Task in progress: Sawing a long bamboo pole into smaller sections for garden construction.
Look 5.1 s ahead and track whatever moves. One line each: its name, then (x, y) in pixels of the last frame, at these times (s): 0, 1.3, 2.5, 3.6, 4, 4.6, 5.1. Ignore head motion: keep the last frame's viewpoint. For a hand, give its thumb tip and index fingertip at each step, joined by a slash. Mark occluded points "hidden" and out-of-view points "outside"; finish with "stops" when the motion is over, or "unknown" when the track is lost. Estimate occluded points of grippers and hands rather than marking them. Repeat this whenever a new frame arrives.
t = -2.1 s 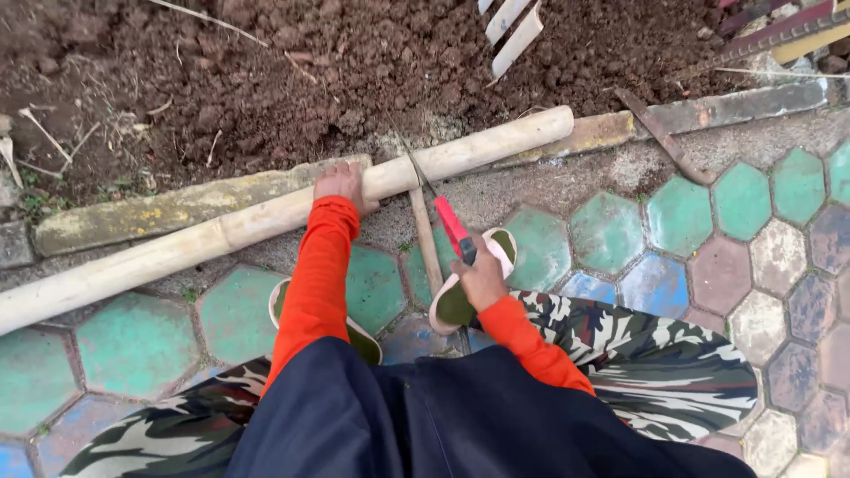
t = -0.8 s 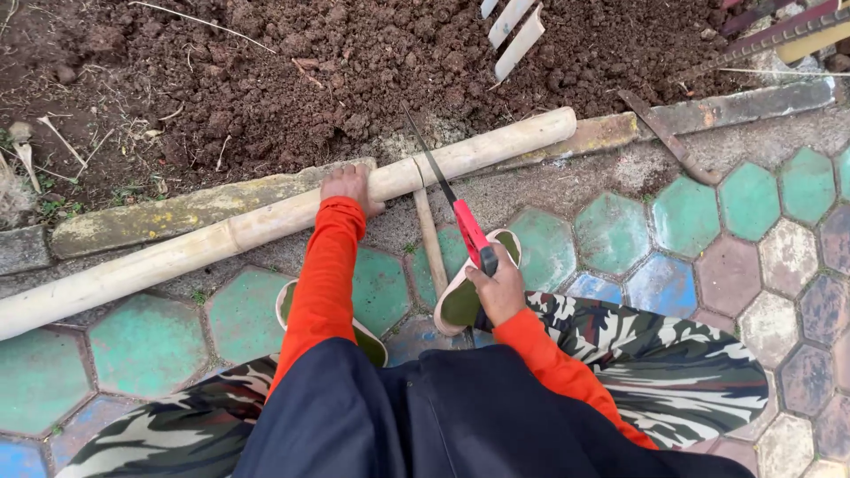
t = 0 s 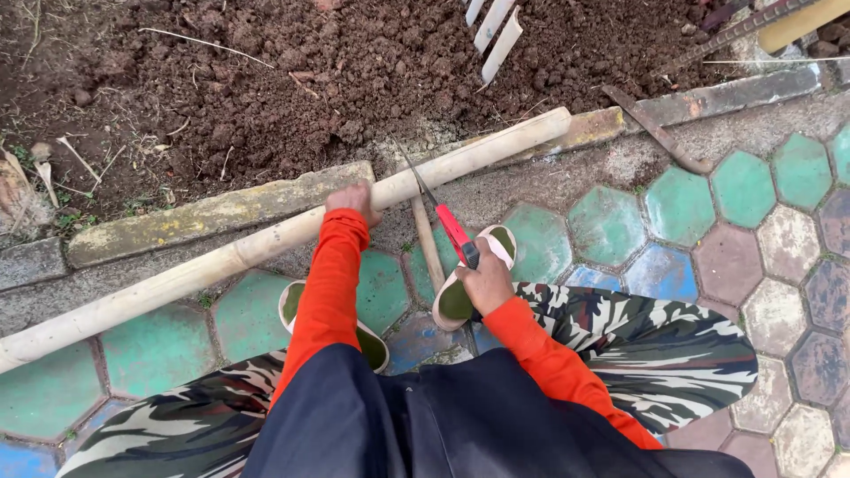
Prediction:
red-handled hand saw: (440, 207) (424, 183) (438, 208) (432, 197) (427, 188) (441, 213) (446, 221)
right hand: (459, 268)/(473, 248) (442, 241)/(453, 221) (455, 270)/(466, 251) (448, 257)/(460, 238) (444, 249)/(452, 234) (462, 275)/(470, 260) (466, 280)/(475, 257)

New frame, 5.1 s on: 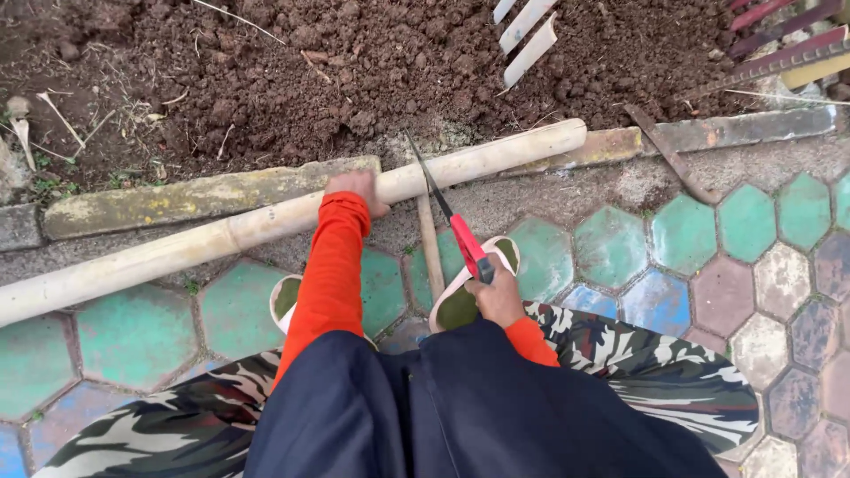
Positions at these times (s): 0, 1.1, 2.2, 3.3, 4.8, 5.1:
red-handled hand saw: (453, 219) (452, 206) (448, 206) (449, 211) (454, 217) (443, 198)
right hand: (467, 283)/(478, 260) (468, 276)/(478, 252) (460, 267)/(474, 246) (463, 282)/(470, 265) (463, 285)/(468, 274) (451, 256)/(461, 249)

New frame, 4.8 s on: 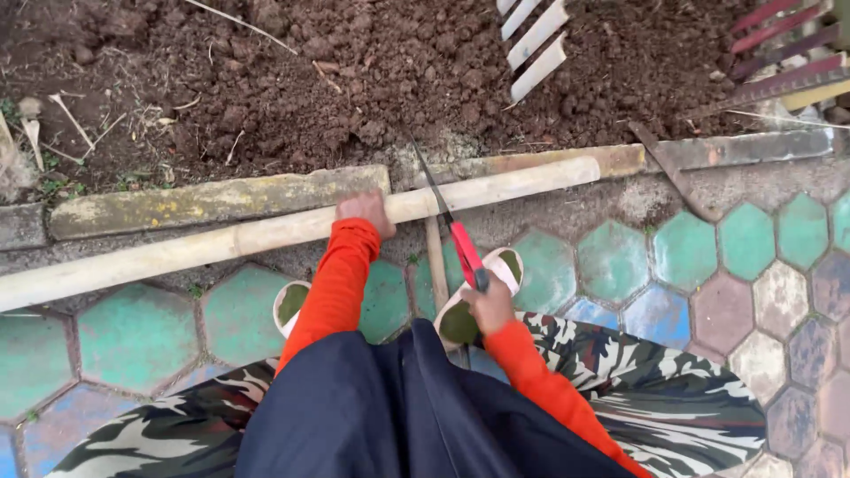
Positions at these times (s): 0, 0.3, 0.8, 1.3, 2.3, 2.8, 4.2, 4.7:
red-handled hand saw: (454, 224) (443, 206) (452, 222) (459, 240) (446, 210) (443, 208) (456, 226) (443, 205)
right hand: (464, 291)/(469, 280) (452, 262)/(461, 255) (462, 288)/(468, 285) (470, 306)/(473, 297) (457, 272)/(463, 265) (453, 271)/(460, 265) (468, 295)/(470, 284) (455, 270)/(463, 267)

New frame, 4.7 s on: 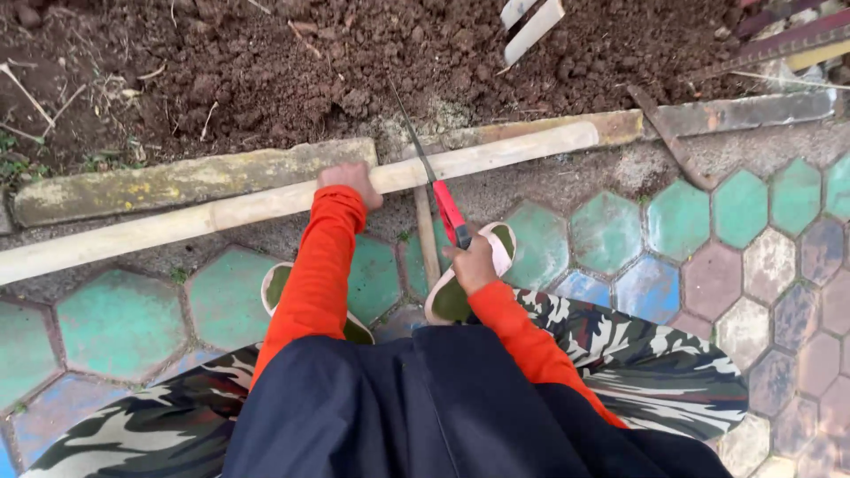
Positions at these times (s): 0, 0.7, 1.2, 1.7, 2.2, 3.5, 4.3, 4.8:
red-handled hand saw: (437, 183) (451, 213) (449, 209) (452, 214) (432, 171) (443, 192) (454, 218) (447, 200)
right hand: (448, 251)/(457, 247) (461, 279)/(468, 272) (462, 275)/(466, 270) (465, 280)/(469, 274) (447, 241)/(458, 238) (454, 255)/(463, 250) (468, 288)/(471, 283) (464, 272)/(470, 270)

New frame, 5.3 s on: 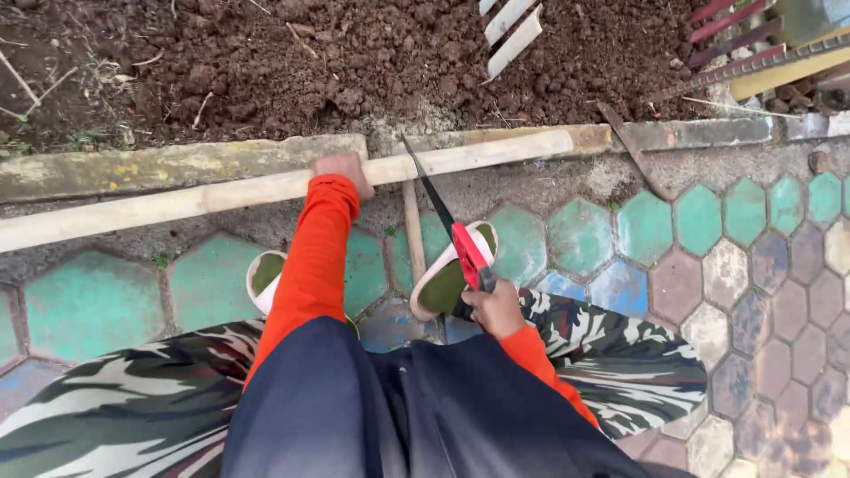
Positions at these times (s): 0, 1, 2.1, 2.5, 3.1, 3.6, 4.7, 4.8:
long bamboo pole: (271, 189) (273, 184) (272, 181) (266, 183) (266, 181) (250, 174) (211, 168) (211, 168)
red-handled hand saw: (453, 227) (451, 264) (437, 227) (435, 228) (458, 265) (485, 287) (517, 320) (554, 358)
left hand: (361, 185)/(350, 174) (364, 183)/(352, 169) (364, 179)/(351, 168) (359, 177)/(345, 165) (361, 182)/(352, 163) (380, 186)/(349, 145) (338, 162)/(327, 129) (333, 162)/(324, 131)
right hand: (465, 295)/(474, 300) (486, 330)/(486, 311) (466, 282)/(471, 283) (463, 286)/(471, 285) (469, 288)/(466, 281) (457, 270)/(465, 268) (474, 253)/(488, 222) (499, 261)/(509, 226)

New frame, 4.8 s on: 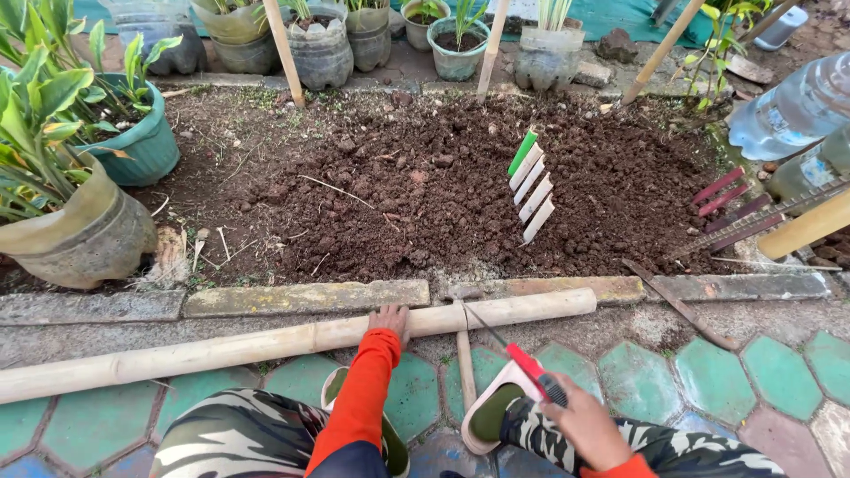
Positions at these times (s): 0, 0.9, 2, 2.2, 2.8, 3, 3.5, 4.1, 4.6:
long bamboo pole: (321, 336) (315, 344) (348, 363) (340, 363) (377, 347) (390, 365) (404, 345) (383, 330) (377, 334)
red-handled hand saw: (510, 349) (656, 309) (609, 295) stops
left hand: (407, 335)/(402, 312) (395, 346)/(401, 324) (416, 376)/(413, 342) (414, 375)/(412, 340) (439, 375)/(441, 334) (442, 389)/(451, 355) (376, 357)/(347, 376) (341, 347)/(322, 351) (325, 347)/(313, 336)
right hand: (543, 406)/(550, 376) (664, 356)/(672, 339) (568, 328)/(580, 309) (581, 312)/(603, 301) (658, 281)/(673, 291) (690, 292)/(711, 314) (650, 305)/(698, 332) (661, 300)/(645, 295) (663, 310)/(642, 302)

